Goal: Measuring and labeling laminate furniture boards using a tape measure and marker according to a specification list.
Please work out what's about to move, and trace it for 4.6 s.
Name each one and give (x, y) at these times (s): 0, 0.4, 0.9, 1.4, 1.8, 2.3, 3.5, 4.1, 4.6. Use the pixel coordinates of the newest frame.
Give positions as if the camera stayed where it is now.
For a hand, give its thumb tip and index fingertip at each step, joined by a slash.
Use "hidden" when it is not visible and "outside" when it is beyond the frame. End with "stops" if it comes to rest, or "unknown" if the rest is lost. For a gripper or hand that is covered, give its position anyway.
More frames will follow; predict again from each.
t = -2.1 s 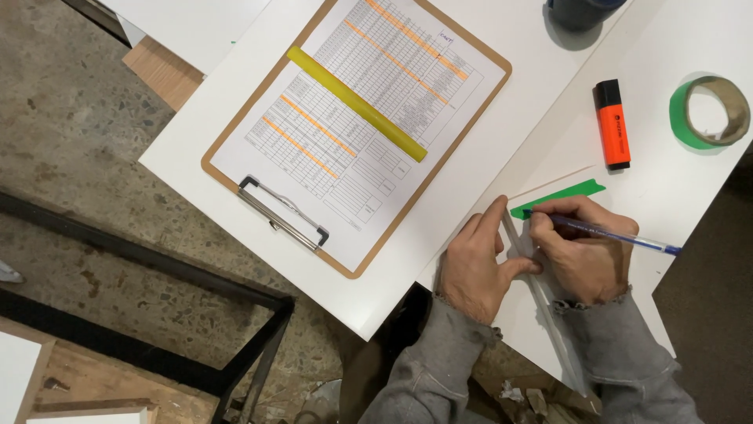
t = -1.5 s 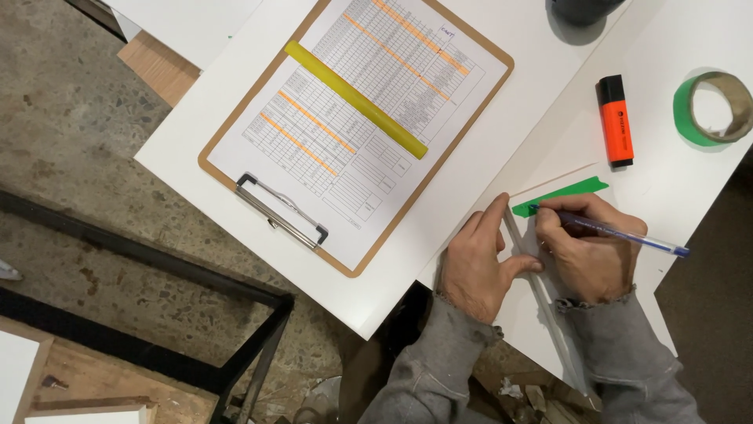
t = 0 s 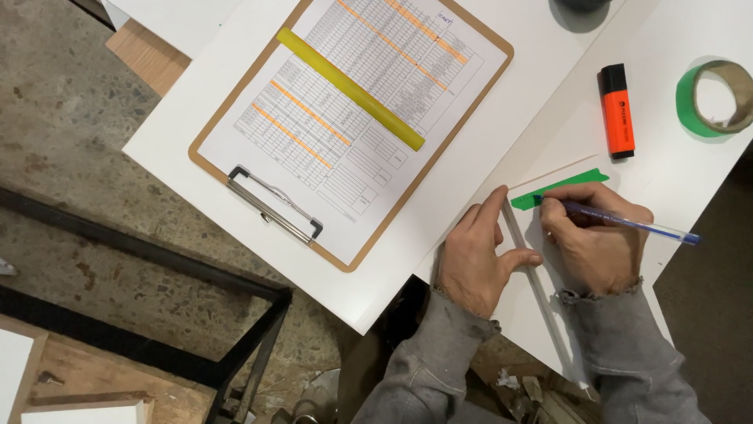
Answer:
right hand: (552, 198)/(553, 192) (553, 197)/(555, 192) (555, 195)/(558, 190) (552, 195)/(556, 188) (555, 195)/(558, 189) (566, 192)/(565, 188) stops

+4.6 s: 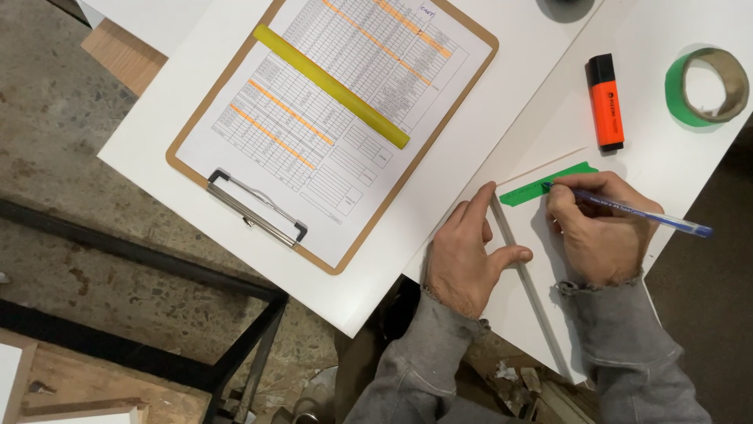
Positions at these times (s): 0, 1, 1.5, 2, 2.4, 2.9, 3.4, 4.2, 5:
blue ballpoint pen: (628, 210) (626, 207) (630, 207) (639, 196) (625, 195) (626, 199) (634, 202) stops
right hand: (558, 182)/(560, 180) (556, 183)/(559, 179) (560, 181)/(563, 177) (567, 182)/(566, 180) (578, 177)/(575, 183) (564, 184)/(566, 184) (566, 183)/(566, 175) stops

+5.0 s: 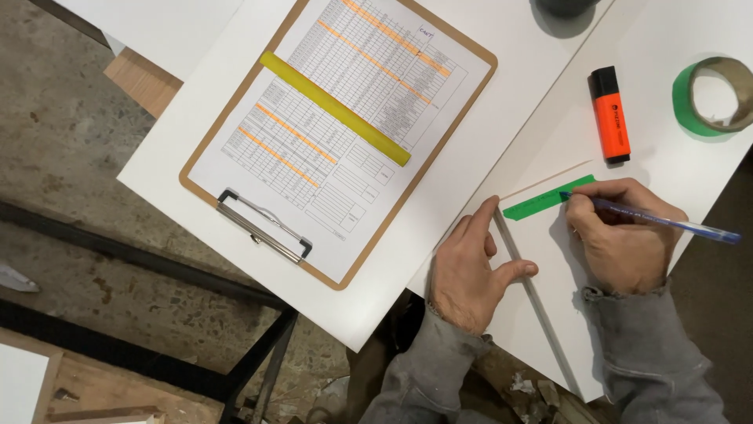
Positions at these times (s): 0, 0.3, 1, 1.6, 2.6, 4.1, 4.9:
blue ballpoint pen: (649, 217) (653, 218) (659, 214) (659, 214) (661, 210) (622, 199) (632, 223)
right hand: (580, 194)/(581, 189) (580, 193)/(583, 193) (588, 191)/(589, 183) (586, 189)/(588, 183) (589, 184)/(589, 185) (597, 193)/(598, 197) (559, 207)/(560, 196)

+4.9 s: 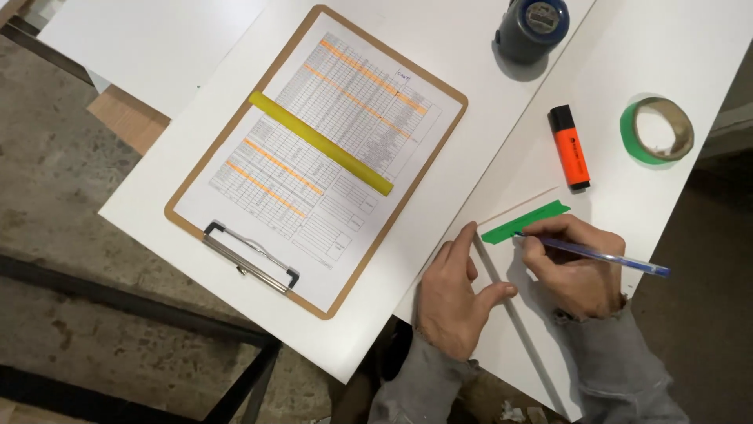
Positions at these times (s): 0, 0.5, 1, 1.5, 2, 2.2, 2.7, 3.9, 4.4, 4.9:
blue ballpoint pen: (593, 253) (593, 251) (595, 249) (599, 246) (597, 245) (596, 245) (599, 245) (424, 219) (385, 210) (380, 211)
small white board with green tape: (559, 304) (558, 305) (556, 303) (556, 303) (558, 303) (560, 304) (558, 303) (540, 319) stops
yellow strip ruler: (321, 143) (321, 143) (321, 143) (321, 143) (321, 143) (321, 143) (321, 143) (280, 148) (287, 148) (286, 145)
left hand: (519, 298)/(471, 224) (518, 298)/(468, 223) (515, 298)/(467, 224) (515, 297)/(468, 223) (517, 299)/(470, 224) (518, 300)/(470, 224) (519, 299)/(469, 224) (258, 195)/(276, 148) (272, 198)/(294, 156) (274, 197)/(294, 157)
right hand: (529, 238)/(529, 228) (529, 236)/(530, 228) (533, 232)/(534, 225) (534, 233)/(535, 230) (535, 232)/(534, 226) (536, 231)/(534, 226) (538, 232)/(535, 229) (368, 201)/(370, 192) (344, 185)/(351, 179) (345, 184)/(352, 177)

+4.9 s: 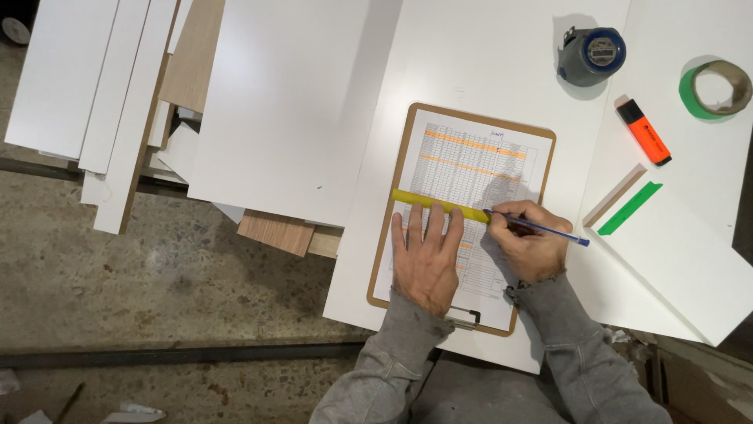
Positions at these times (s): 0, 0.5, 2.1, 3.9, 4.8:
blue ballpoint pen: (538, 227) (536, 227) outside (474, 365) outside
small white board with green tape: (680, 257) (680, 257) (746, 276) outside outside
yellow strip ruler: (441, 206) (440, 204) (499, 117) stops
left hand: (441, 247)/(453, 212) (441, 247)/(454, 210) (621, 384)/(603, 356) outside outside
right hand: (495, 216)/(499, 209) (494, 215)/(498, 209) outside (445, 373)/(460, 376) outside

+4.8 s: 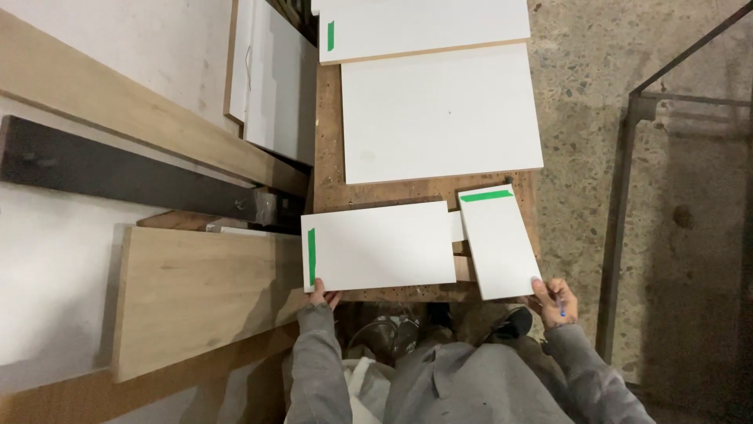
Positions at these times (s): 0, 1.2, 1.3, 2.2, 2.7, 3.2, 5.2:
blue ballpoint pen: (560, 307) (696, 326) outside outside outside outside hidden
small white board with green tape: (499, 241) outside outside hidden hidden hidden hidden
wider white board with green tape: (379, 246) outside outside hidden hidden hidden hidden
left hand: (318, 276)/(318, 278) (413, 188)/(393, 182) (522, 165)/(500, 150) outside outside outside unknown
right hand: (540, 282)/(554, 291) (670, 311)/(694, 314) outside outside outside outside unknown

